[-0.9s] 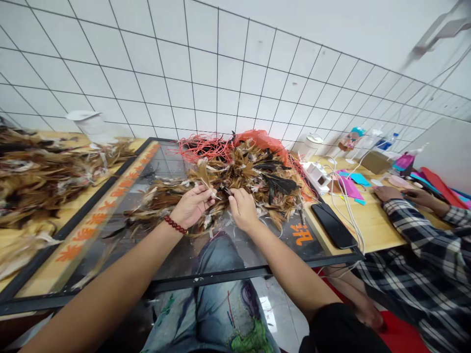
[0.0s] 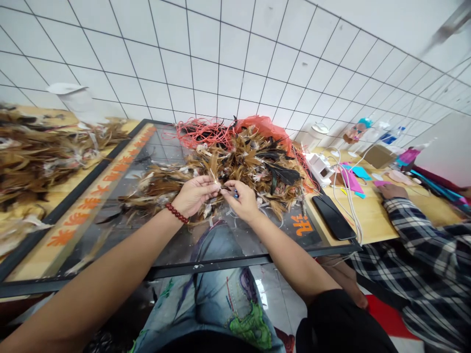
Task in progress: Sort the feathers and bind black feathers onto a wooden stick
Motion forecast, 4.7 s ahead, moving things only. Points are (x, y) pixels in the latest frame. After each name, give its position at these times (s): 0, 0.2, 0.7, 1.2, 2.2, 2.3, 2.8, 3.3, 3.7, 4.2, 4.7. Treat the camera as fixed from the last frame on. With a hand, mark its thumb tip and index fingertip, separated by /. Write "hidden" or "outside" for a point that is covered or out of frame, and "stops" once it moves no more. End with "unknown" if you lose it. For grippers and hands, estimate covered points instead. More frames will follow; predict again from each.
small blue thread snips: (235, 193) (237, 192) (237, 189) (227, 188) (229, 190) (229, 190) (230, 191) (229, 192) (230, 192) (227, 189) (227, 189)

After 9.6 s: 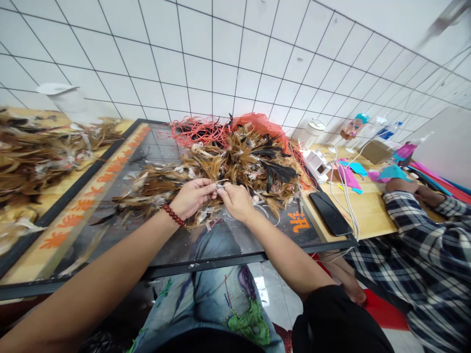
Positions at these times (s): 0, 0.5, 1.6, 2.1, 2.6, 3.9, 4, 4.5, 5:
small blue thread snips: (223, 187) (224, 186) (224, 187) (236, 181) (233, 184) (235, 183) (234, 185) (223, 197) (225, 189)
brown feather bundle tied with string: (213, 172) (214, 171) (214, 172) (213, 167) (228, 161) hidden hidden hidden hidden
left hand: (219, 187)/(215, 187) (218, 187)/(216, 187) (219, 187)/(216, 187) (208, 173)/(202, 172) (221, 170)/(218, 167) (213, 188)/(213, 179) (208, 181)/(210, 177) (206, 179)/(203, 176) (215, 187)/(208, 185)
right hand: (217, 190)/(222, 196) (218, 188)/(223, 193) (218, 189)/(223, 194) (227, 182)/(231, 188) (222, 185)/(230, 190) (232, 186)/(229, 183) (231, 187)/(229, 181) (215, 197)/(217, 191) (218, 191)/(218, 186)

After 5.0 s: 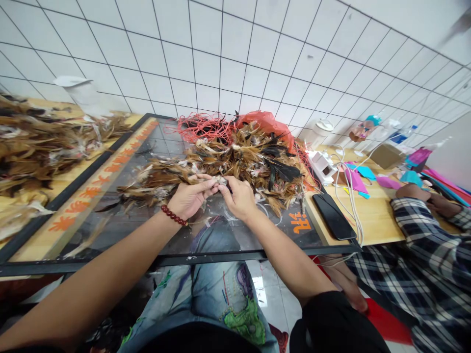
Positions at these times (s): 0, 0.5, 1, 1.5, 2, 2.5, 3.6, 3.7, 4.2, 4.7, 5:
small blue thread snips: (227, 185) (227, 186) (227, 184) (238, 180) (233, 187) (238, 181) (241, 180) (242, 179) (226, 188) stops
brown feather bundle with white base: (205, 180) (205, 180) (206, 182) (206, 182) (199, 180) (208, 189) (206, 183) (206, 182) (205, 138) (241, 125) hidden
left hand: (217, 182)/(210, 180) (213, 179)/(205, 179) (220, 184)/(211, 183) (217, 182)/(210, 180) (201, 176)/(199, 171) (230, 197)/(225, 189) (211, 182)/(209, 177) (210, 181)/(208, 176) (213, 139)/(214, 133) (246, 117)/(245, 111) (193, 132)/(191, 131)
right hand: (219, 186)/(220, 181) (219, 186)/(222, 185) (221, 185)/(224, 190) (230, 178)/(232, 180) (230, 188)/(233, 190) (224, 180)/(226, 184) (228, 177)/(230, 180) (230, 176)/(231, 179) (216, 188)/(222, 195) (215, 189)/(224, 195) (216, 188)/(226, 197)

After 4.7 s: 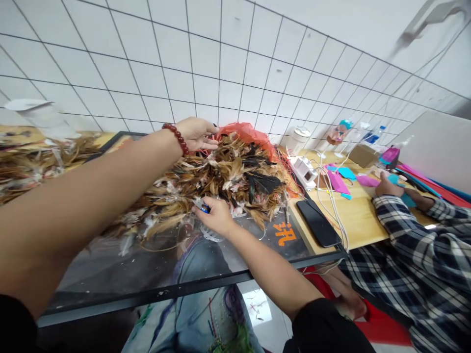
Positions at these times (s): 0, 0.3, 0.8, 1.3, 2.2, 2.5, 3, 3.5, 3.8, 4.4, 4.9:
dark brown feather bundle with pale quills: hidden hidden hidden hidden (159, 182) (147, 169) (173, 196) (178, 197) (180, 199) (181, 201) (183, 197)
left hand: (220, 133)/(219, 127) (166, 151)/(164, 151) (121, 171)/(127, 172) (129, 181)/(133, 176) (169, 191)/(174, 194) (161, 176)/(161, 179) (186, 195)/(186, 193) (190, 196)/(187, 195) (192, 199)/(192, 196) (193, 201)/(193, 196) (195, 201)/(191, 190)

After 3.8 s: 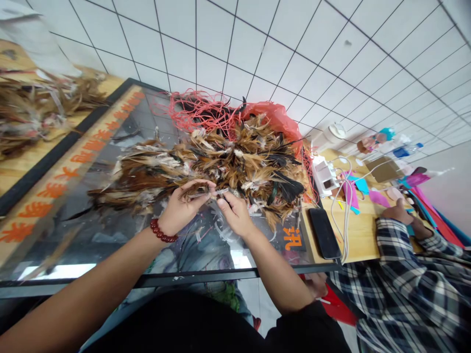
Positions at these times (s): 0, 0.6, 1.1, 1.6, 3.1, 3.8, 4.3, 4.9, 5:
dark brown feather bundle with pale quills: (202, 190) (202, 192) (204, 188) (205, 186) (206, 187) (207, 186) (207, 186) (233, 154) (251, 140)
left hand: (215, 193)/(214, 188) (215, 195)/(214, 187) (217, 196)/(212, 180) (218, 195)/(213, 183) (209, 195)/(210, 177) (216, 194)/(213, 185) (217, 194)/(213, 194) (238, 167)/(232, 155) (245, 158)/(241, 145)

